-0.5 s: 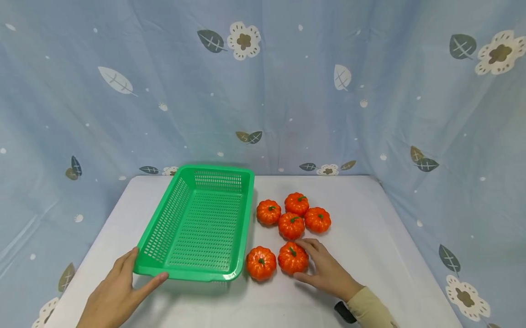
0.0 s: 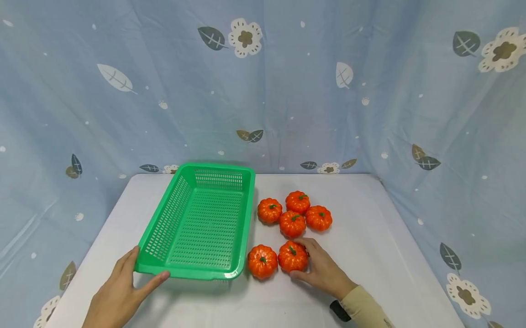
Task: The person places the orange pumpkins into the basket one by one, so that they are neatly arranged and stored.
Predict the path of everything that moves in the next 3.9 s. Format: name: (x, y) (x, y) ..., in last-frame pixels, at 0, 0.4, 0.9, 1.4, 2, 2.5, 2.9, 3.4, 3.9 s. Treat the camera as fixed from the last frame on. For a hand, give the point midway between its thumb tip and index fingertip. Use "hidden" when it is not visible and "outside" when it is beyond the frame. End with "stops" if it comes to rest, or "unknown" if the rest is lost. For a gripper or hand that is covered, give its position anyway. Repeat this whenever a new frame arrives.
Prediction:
small orange pumpkin: (293, 257) (295, 256) (271, 241) (217, 228) (183, 215) (173, 232) (180, 244) stops
right hand: (290, 260) (292, 259) (268, 244) (215, 227) (178, 215) (168, 233) (174, 244) stops

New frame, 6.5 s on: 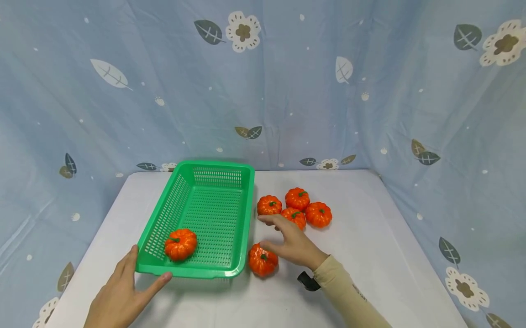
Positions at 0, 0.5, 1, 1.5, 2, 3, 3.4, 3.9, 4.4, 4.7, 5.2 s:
small orange pumpkin: (263, 261) (262, 258) (262, 258) (263, 258) (263, 259) (269, 239) (270, 225) (256, 221) (231, 221) (219, 223) (208, 231)
right hand: (256, 234) (257, 256) (254, 261) (255, 262) (255, 263) (264, 241) (267, 227) (253, 223) (228, 224) (213, 227) (202, 236)

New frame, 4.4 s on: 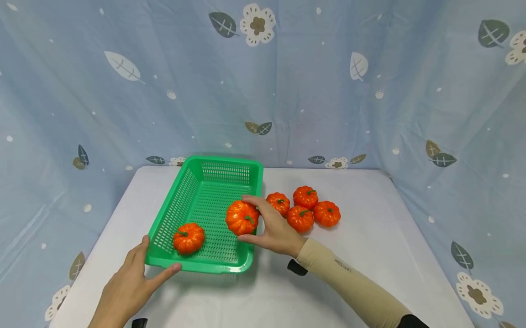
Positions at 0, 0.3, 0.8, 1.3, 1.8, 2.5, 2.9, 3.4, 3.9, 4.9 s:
small orange pumpkin: (242, 218) (230, 219) (217, 227) (215, 237) (217, 244) stops
right hand: (237, 221) (222, 223) (211, 232) (209, 241) (211, 248) (211, 250) (210, 250) (208, 244) (226, 215) (277, 211)

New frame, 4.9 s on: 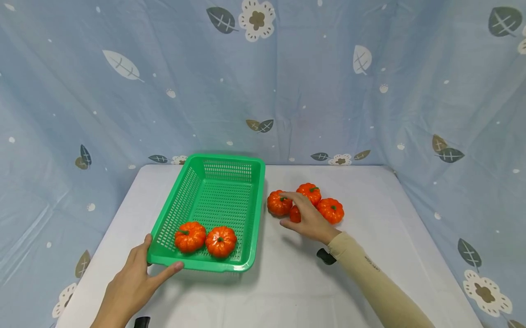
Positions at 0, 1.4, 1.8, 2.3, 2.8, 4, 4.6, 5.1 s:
small orange pumpkin: (297, 215) (299, 221) (296, 218) (284, 214) (251, 199) (203, 189) (199, 201) (195, 210)
right hand: (279, 210) (291, 223) (289, 220) (275, 215) (242, 201) (195, 191) (193, 202) (190, 210)

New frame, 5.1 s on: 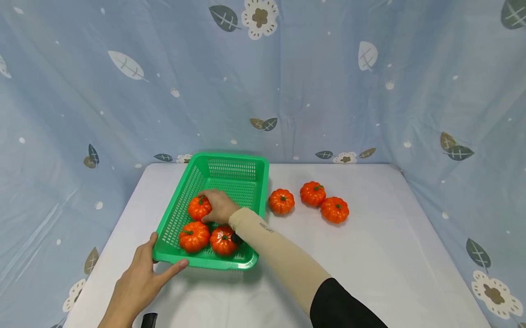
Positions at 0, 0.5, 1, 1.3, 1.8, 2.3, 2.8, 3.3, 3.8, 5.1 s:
small orange pumpkin: (281, 201) (281, 201) (281, 201) (281, 201) (281, 201) (281, 201) (281, 201) (278, 201) (279, 200) (259, 186)
right hand: (195, 209) (196, 211) (197, 208) (193, 205) (200, 190) (231, 175) (265, 183) (274, 197) (276, 199) (257, 185)

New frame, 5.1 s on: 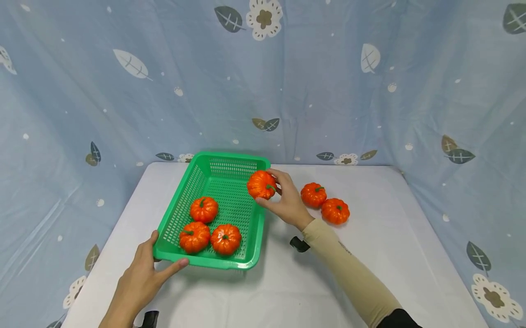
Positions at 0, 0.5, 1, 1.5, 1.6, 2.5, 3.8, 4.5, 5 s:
small orange pumpkin: (261, 186) (238, 197) (231, 208) (231, 214) stops
right hand: (259, 185) (233, 199) (225, 209) (224, 215) (225, 216) (225, 216) (233, 197) (282, 197) (324, 204)

